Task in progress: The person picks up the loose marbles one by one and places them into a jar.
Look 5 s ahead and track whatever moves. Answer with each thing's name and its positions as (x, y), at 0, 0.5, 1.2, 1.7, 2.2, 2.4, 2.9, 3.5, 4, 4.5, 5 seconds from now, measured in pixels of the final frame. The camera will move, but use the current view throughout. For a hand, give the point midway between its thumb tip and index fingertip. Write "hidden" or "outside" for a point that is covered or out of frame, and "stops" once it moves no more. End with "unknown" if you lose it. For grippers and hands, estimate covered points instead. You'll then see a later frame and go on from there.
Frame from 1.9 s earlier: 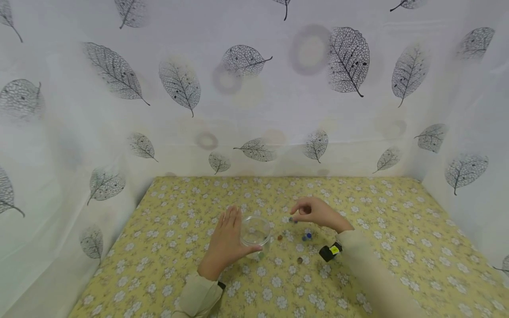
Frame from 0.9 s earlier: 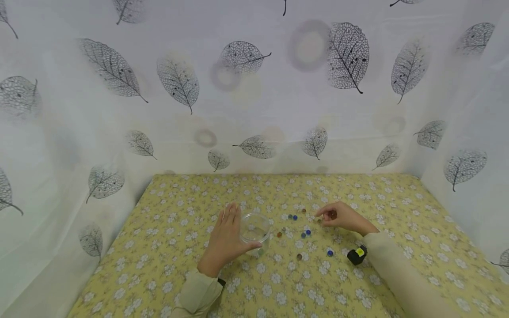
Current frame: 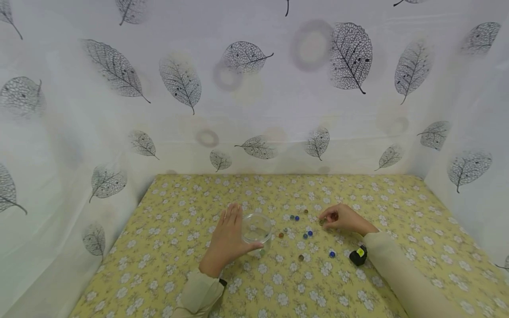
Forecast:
green glass marble: (322, 222) (322, 222) (322, 222) (322, 222) (322, 222) (322, 222) (322, 222) (322, 221) (318, 213) (307, 205) (295, 199)
right hand: (321, 225) (321, 225) (321, 225) (321, 226) (321, 225) (320, 225) (321, 226) (322, 224) (317, 214) (306, 207) (294, 201)

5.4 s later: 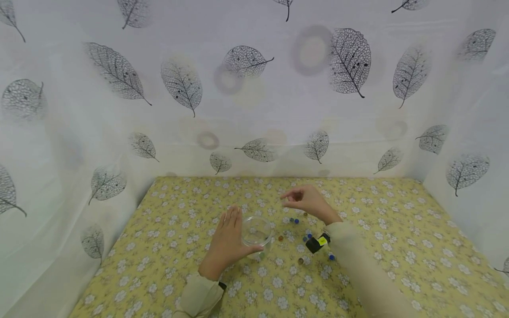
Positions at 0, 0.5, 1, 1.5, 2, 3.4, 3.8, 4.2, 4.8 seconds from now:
green glass marble: (282, 201) (271, 203) (264, 209) (261, 216) (261, 215) (247, 234) stops
right hand: (280, 203) (269, 205) (262, 211) (260, 216) (261, 215) (296, 210) (304, 214) (307, 219) (311, 224)

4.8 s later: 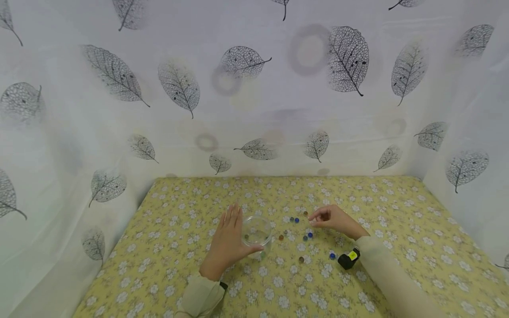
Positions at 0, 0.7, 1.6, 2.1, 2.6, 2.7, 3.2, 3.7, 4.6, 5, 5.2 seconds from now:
blue glass marble: (309, 235) (309, 235) (310, 234) (310, 235) (310, 235) (310, 234) (310, 234) (311, 232) (305, 221) (291, 215) (284, 211)
right hand: (310, 223) (310, 232) (310, 236) (309, 238) (309, 238) (309, 239) (310, 238) (310, 236) (304, 224) (290, 216) (283, 214)

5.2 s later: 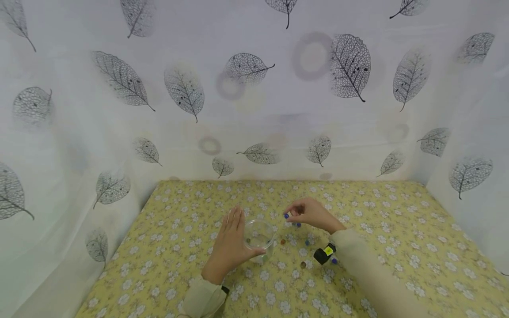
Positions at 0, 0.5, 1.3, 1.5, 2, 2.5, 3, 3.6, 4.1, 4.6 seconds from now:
blue glass marble: (286, 216) (271, 214) (259, 222) (259, 222) (257, 231) (255, 244) hidden hidden hidden hidden
right hand: (285, 218) (269, 217) (258, 225) (257, 225) (257, 224) (259, 223) (266, 222) (285, 222) (299, 224) (309, 228)

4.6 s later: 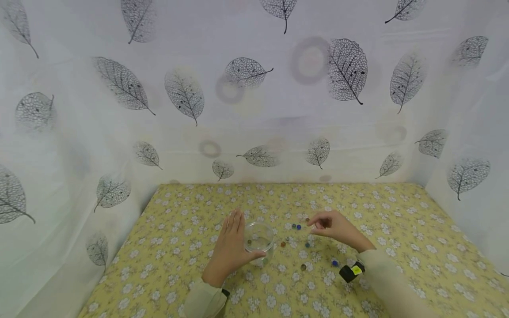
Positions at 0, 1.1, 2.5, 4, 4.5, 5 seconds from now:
blue glass marble: (335, 263) (335, 263) (335, 263) (335, 263) (334, 255) (327, 241)
right hand: (309, 230) (325, 247) (334, 265) (334, 267) (332, 260) (327, 245)

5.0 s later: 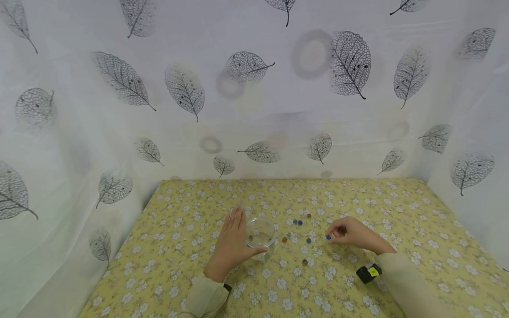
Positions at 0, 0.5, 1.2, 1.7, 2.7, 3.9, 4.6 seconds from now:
blue glass marble: (328, 237) (323, 226) (306, 211) (296, 205) (272, 208) (262, 228) hidden
right hand: (328, 241) (322, 229) (305, 215) (295, 209) (271, 211) (262, 213) (266, 212)

